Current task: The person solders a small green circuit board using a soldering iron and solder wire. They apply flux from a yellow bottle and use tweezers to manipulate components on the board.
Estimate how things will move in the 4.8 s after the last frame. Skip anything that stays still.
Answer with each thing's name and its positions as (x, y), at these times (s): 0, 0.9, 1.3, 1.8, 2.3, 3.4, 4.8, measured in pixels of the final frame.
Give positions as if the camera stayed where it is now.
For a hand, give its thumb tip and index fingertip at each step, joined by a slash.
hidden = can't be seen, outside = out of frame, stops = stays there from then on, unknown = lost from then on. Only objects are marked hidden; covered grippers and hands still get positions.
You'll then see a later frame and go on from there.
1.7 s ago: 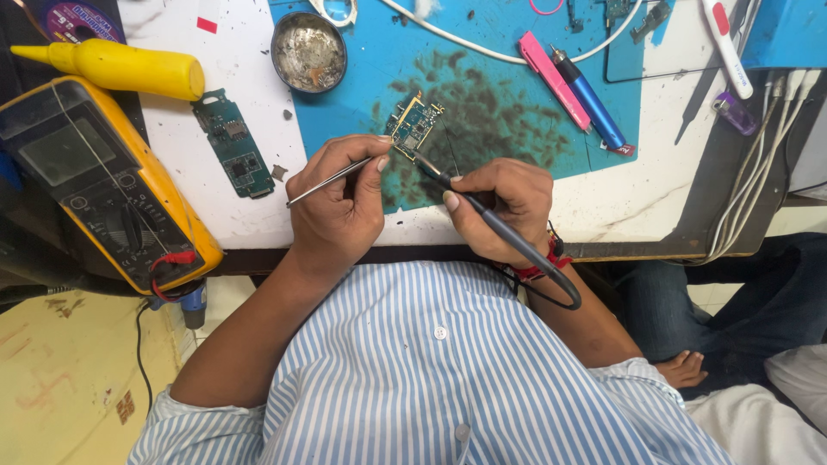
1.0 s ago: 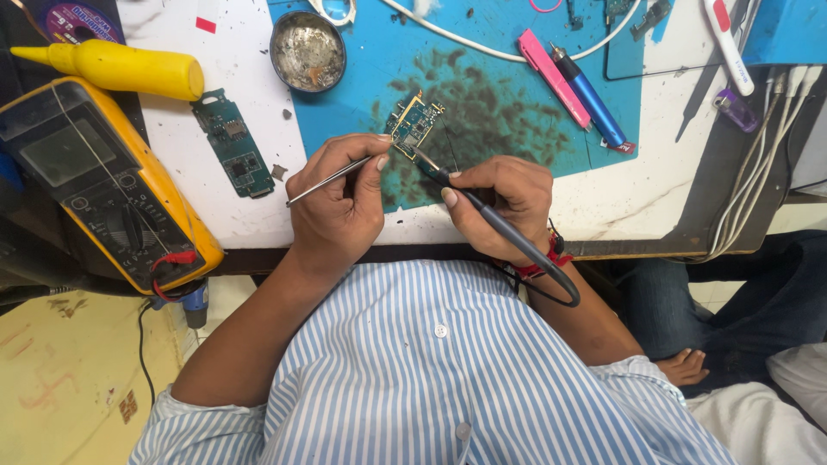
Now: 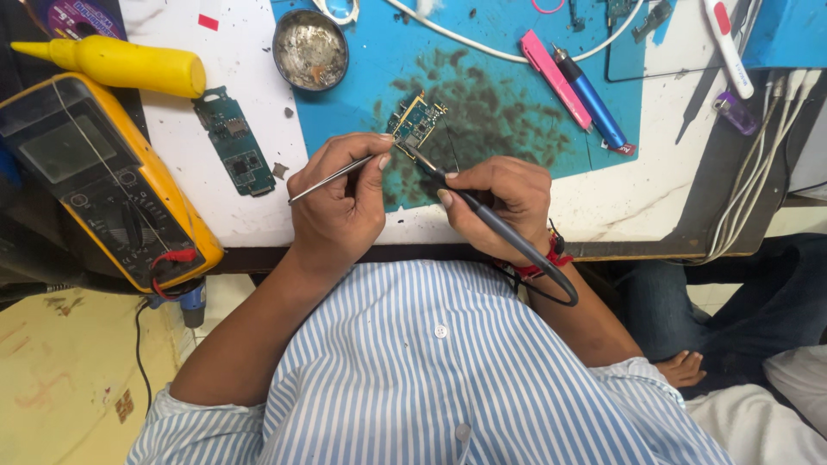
black soldering iron: (490, 217) (489, 218) (492, 216) (488, 218) (488, 219) (494, 221) (456, 193)
metal tweezers: (337, 174) (336, 176) (335, 176) (334, 175) (334, 176) (334, 174) (297, 170)
left hand: (382, 154)/(382, 142) (381, 154)/(380, 141) (381, 154)/(381, 142) (381, 153)/(381, 140) (381, 153)/(381, 140) (380, 151)/(379, 141) (343, 151)/(334, 135)
right hand: (444, 193)/(454, 181) (445, 193)/(453, 178) (447, 188)/(455, 172) (443, 192)/(453, 180) (444, 195)/(452, 182) (449, 195)/(457, 185) (446, 174)/(426, 148)

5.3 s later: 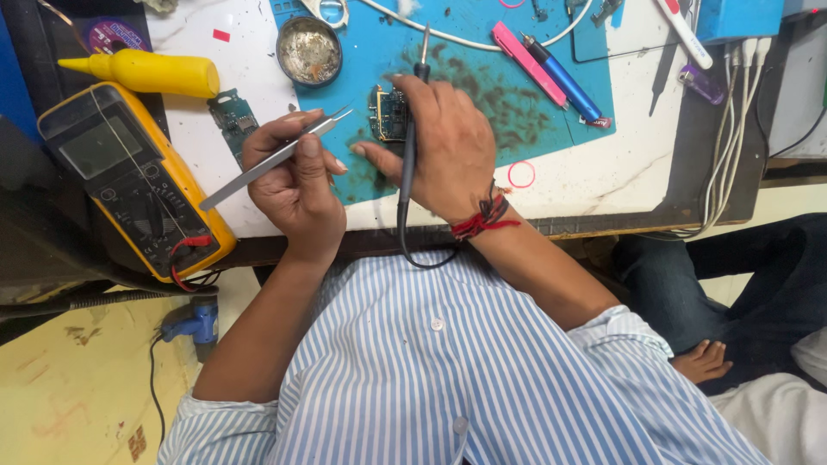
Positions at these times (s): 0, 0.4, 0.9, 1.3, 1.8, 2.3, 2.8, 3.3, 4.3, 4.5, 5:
black soldering iron: (412, 136) (437, 151) (471, 143) (498, 176) (485, 201) (486, 200) (485, 198) (484, 194) (487, 190) (491, 185) (503, 181)
metal tweezers: (275, 159) (284, 157) (294, 151) (331, 158) (359, 166) (357, 167) (358, 166) (356, 166) (356, 157) (358, 156) (365, 150)
green circuit board with long narrow arm: (392, 114) (404, 131) (419, 122) stops
left hand: (310, 138)/(300, 130) (325, 138)/(307, 123) (339, 134)/(325, 118) (368, 139)/(359, 119) (398, 151)/(396, 138) (397, 150)/(394, 140) (398, 151)/(395, 140) (398, 151)/(395, 140) (398, 145)/(395, 133) (398, 143)/(396, 133) (405, 138)/(401, 122)
right hand: (363, 146)/(400, 81) (413, 161)/(428, 107) (434, 133)/(454, 110) (468, 145)/(469, 119) (448, 172)/(455, 161) (446, 173)/(454, 163) (446, 172)/(453, 159) (446, 167)/(453, 154) (449, 161)/(454, 149) (451, 154)/(457, 142) (461, 147)/(470, 134)

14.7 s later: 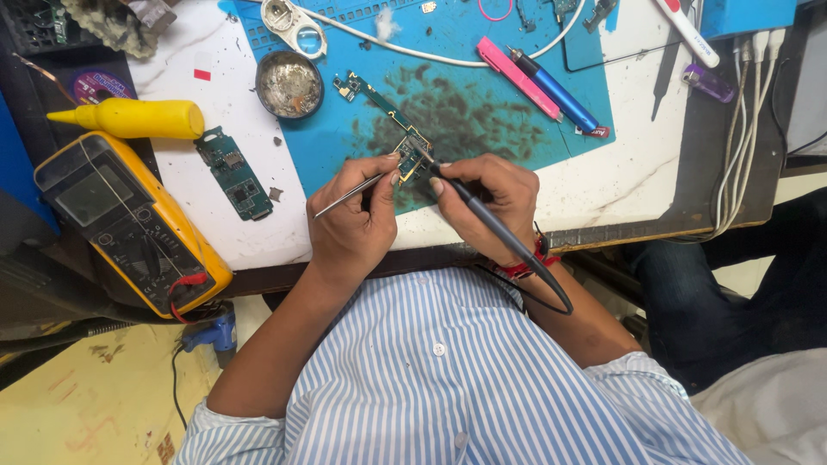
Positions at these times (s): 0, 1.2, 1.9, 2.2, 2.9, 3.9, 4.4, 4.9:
black soldering iron: (482, 212) (500, 204) (435, 182) (409, 174) (454, 178) (461, 184) (488, 191) (488, 228)
metal tweezers: (354, 191) (353, 187) (288, 207) (227, 138) (228, 111) (209, 134) (326, 188) (350, 193)
green circuit board with long narrow arm: (410, 150) (410, 150) (400, 146) (389, 138) (393, 147) (397, 158) (400, 152) (400, 152)
left hand: (394, 172)/(388, 162) (390, 169)/(383, 159) (325, 184)/(306, 168) (273, 112)/(255, 92) (269, 88)/(259, 76) (257, 99)/(246, 96) (371, 169)/(371, 158) (389, 173)/(390, 162)
right hand: (438, 182)/(446, 167) (460, 162)/(469, 153) (410, 178)/(388, 135) (374, 162)/(379, 116) (409, 164)/(423, 124) (418, 167)/(430, 130) (459, 167)/(460, 145) (451, 200)/(463, 189)

